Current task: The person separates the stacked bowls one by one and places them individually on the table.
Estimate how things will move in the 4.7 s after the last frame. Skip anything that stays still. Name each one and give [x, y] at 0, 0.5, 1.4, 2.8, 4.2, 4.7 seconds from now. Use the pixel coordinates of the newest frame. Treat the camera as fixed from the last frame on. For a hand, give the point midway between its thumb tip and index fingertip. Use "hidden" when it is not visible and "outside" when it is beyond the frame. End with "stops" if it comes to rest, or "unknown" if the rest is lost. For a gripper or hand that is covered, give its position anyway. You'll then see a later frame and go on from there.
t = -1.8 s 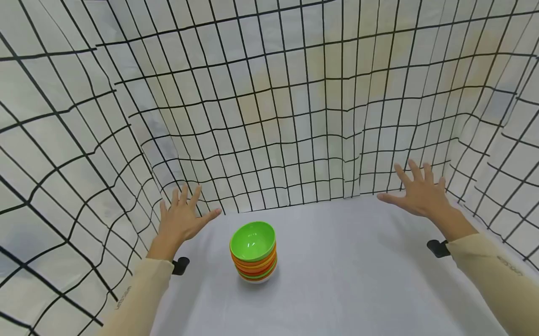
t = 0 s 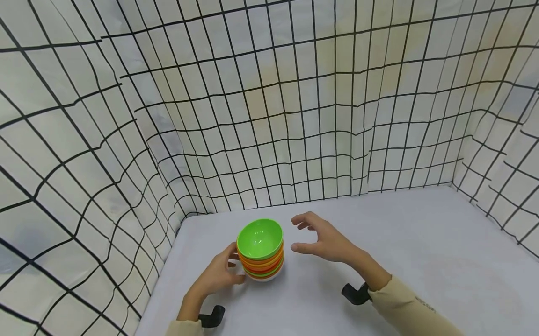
green plastic bowl: [259, 240] [259, 240] [259, 240] [270, 229] [361, 211] [377, 214]
left hand: [238, 258] [246, 261] stops
right hand: [281, 232] [260, 234] [253, 236] [261, 228] [351, 210] [367, 214]

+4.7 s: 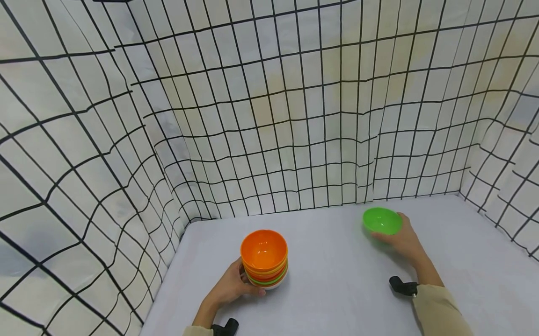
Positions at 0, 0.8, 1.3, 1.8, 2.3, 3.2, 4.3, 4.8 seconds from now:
green plastic bowl: [382, 222] [383, 217] [385, 211] stops
right hand: [373, 222] [376, 216] [378, 211] [379, 209] [380, 211] [382, 211] [391, 195] [337, 191]

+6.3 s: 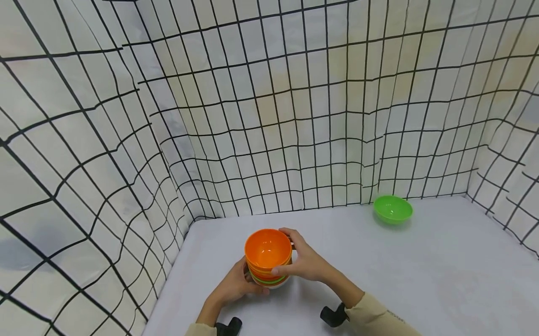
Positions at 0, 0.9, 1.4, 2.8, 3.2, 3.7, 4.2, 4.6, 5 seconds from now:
orange plastic bowl: [269, 249] [268, 249] [269, 245] [302, 215] [309, 212] [321, 209] [333, 213] [342, 217] [347, 219]
right hand: [264, 247] [261, 246] [263, 242] [294, 214] [301, 212] [312, 209] [325, 212] [332, 216] [337, 217]

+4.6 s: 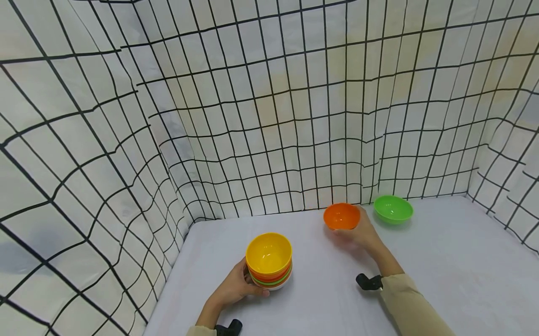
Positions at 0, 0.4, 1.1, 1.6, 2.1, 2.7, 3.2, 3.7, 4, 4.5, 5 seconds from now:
right hand: [332, 216] [338, 218] [339, 218] [342, 215] [343, 214] [344, 214] [345, 214] [342, 203] [325, 196] [276, 228] [265, 247]

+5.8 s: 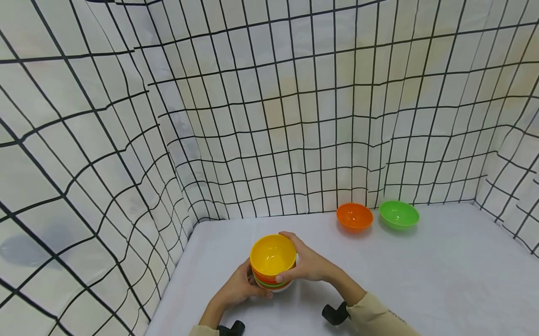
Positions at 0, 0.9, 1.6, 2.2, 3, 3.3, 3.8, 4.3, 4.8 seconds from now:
yellow plastic bowl: [273, 256] [273, 254] [283, 239] [294, 228] [304, 227] [307, 230] [313, 235] [315, 234] [315, 231]
right hand: [266, 252] [267, 250] [276, 236] [286, 226] [295, 225] [299, 228] [306, 233] stops

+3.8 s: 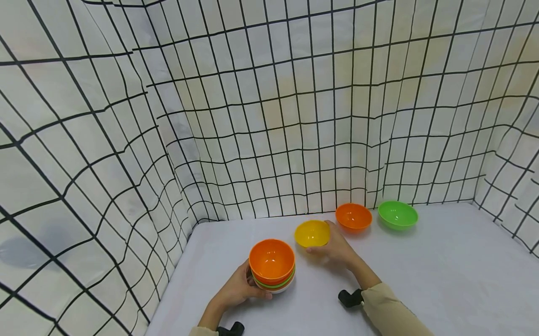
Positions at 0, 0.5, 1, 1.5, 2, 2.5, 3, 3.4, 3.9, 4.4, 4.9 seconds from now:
yellow plastic bowl: [312, 235] [314, 234] [314, 231] [313, 225] stops
right hand: [305, 233] [307, 234] [306, 231] [304, 225] [305, 222] [305, 222] [305, 222] [305, 224] [309, 228] [312, 232] [302, 233]

